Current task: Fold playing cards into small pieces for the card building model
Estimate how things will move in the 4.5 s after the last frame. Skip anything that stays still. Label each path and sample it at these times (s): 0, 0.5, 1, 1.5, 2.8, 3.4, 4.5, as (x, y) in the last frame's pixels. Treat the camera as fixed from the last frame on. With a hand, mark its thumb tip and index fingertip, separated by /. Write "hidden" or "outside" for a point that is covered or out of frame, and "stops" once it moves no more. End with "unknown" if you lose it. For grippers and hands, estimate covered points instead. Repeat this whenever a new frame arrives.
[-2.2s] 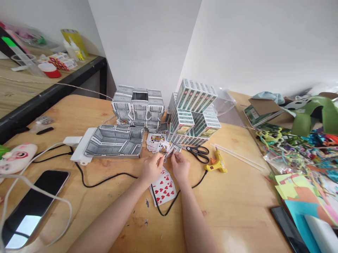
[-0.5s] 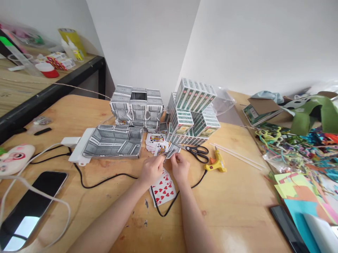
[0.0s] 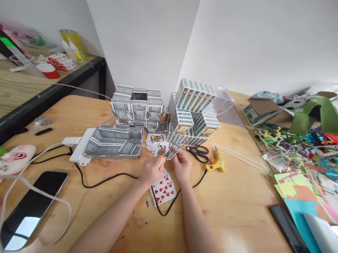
folded red-heart playing cards: (171, 154) (171, 154) (172, 154) (170, 155) (168, 154) (167, 155) (164, 156)
left hand: (162, 160)/(166, 162) (163, 160)/(166, 163) (163, 162)/(168, 163) (163, 160)/(165, 163) (165, 155)/(162, 155) (164, 155)/(162, 156) (161, 153)/(161, 144)
right hand: (175, 155)/(172, 150) (176, 154)/(172, 151) (176, 154)/(173, 155) (178, 153)/(173, 156) (175, 153)/(167, 155) (173, 153)/(169, 159) (171, 155)/(171, 146)

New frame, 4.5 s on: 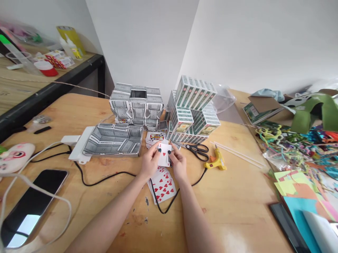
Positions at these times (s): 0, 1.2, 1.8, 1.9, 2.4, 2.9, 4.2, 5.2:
left hand: (160, 152)/(161, 142) (160, 152)/(162, 144) (160, 152)/(162, 148) (160, 152)/(162, 148) (162, 152)/(162, 150) (160, 153)/(162, 150) (160, 150)/(162, 145) (161, 151)/(161, 153)
right hand: (171, 153)/(170, 144) (169, 153)/(167, 148) (170, 154)/(168, 149) (170, 154)/(168, 150) (171, 153)/(170, 152) (170, 154)/(169, 153) (167, 153)/(168, 154) (162, 155)/(158, 160)

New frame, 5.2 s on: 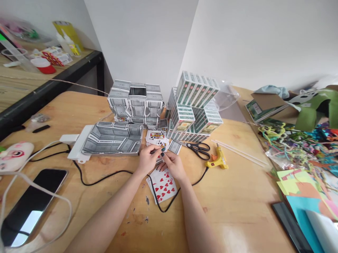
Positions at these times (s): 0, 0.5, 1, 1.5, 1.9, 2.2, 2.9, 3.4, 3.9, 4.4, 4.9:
folded red-heart playing cards: (160, 157) (160, 158) (167, 145) (163, 148) (161, 150) (161, 153) (160, 154) (160, 155) (160, 156) (160, 158) (160, 162)
left hand: (161, 150)/(161, 152) (161, 149)/(162, 151) (163, 148)/(161, 144) (159, 147)/(159, 150) (158, 146)/(158, 150) (156, 147)/(159, 146) (154, 150)/(158, 148) (157, 150)/(159, 149) (156, 151)/(160, 149) (157, 151)/(157, 153) (161, 155)/(161, 156)
right hand: (162, 154)/(159, 159) (162, 156)/(159, 159) (172, 149)/(172, 148) (163, 155)/(164, 157) (170, 151)/(167, 150) (168, 151)/(166, 149) (165, 153)/(165, 149) (166, 153)/(167, 152) (166, 154)/(167, 153) (166, 155)/(167, 153) (164, 156)/(160, 159)

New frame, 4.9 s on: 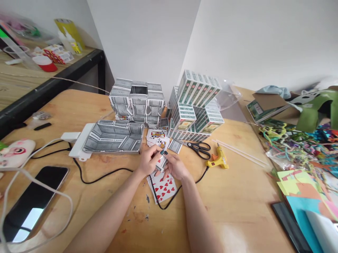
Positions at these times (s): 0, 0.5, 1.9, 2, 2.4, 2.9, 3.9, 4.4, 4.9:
folded red-heart playing cards: (161, 161) (161, 159) (161, 159) (162, 159) (163, 154) (168, 151) (165, 149) (165, 151) (167, 154)
left hand: (162, 153)/(162, 155) (162, 150)/(163, 150) (162, 149)/(158, 156) (161, 149)/(158, 155) (160, 148)/(162, 148) (162, 152)/(167, 149) (162, 150)/(161, 142) (159, 149)/(162, 141) (163, 151)/(169, 146)
right hand: (165, 154)/(160, 158) (164, 153)/(160, 157) (163, 159)/(159, 162) (163, 160)/(159, 161) (168, 151)/(166, 152) (175, 151)/(169, 148) (170, 150)/(169, 148) (170, 153)/(169, 153) (169, 153)/(164, 150)

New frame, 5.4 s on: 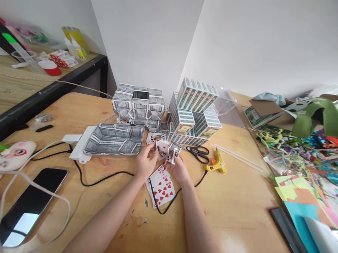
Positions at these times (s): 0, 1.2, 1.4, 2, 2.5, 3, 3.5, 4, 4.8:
folded red-heart playing cards: (168, 152) (169, 153) (168, 156) (168, 155) (169, 157) (173, 159) (174, 157) (171, 155) (169, 153)
left hand: (157, 151)/(156, 143) (164, 162)/(166, 148) (164, 163)/(170, 149) (163, 161)/(171, 148) (165, 162)/(172, 150) (168, 165)/(175, 153) (168, 170)/(177, 155) (170, 161)/(169, 150) (165, 161)/(167, 147)
right hand: (174, 155)/(169, 154) (173, 153)/(171, 149) (171, 154)/(171, 147) (169, 154)/(170, 147) (168, 157)/(170, 153) (171, 159)/(175, 153) (172, 161)/(173, 150) (167, 162)/(172, 150) (176, 154)/(174, 147)

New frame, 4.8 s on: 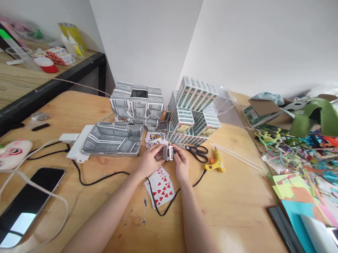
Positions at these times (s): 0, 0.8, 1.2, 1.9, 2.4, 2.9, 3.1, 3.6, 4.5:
folded red-heart playing cards: (167, 153) (166, 152) (167, 152) (167, 152) (167, 153) (163, 150) (164, 152) (164, 157) (163, 159)
left hand: (164, 160)/(166, 146) (158, 156)/(165, 145) (160, 157)/(165, 145) (160, 158)/(165, 145) (161, 158)/(166, 146) (159, 157)/(163, 145) (162, 159)/(164, 146) (161, 153)/(162, 153) (160, 152)/(160, 160)
right hand: (175, 153)/(173, 146) (170, 154)/(168, 150) (171, 154)/(170, 152) (170, 153)/(171, 155) (172, 152)/(171, 157) (168, 156)/(168, 151) (170, 156)/(170, 154) (163, 160)/(165, 153) (169, 153)/(165, 157)

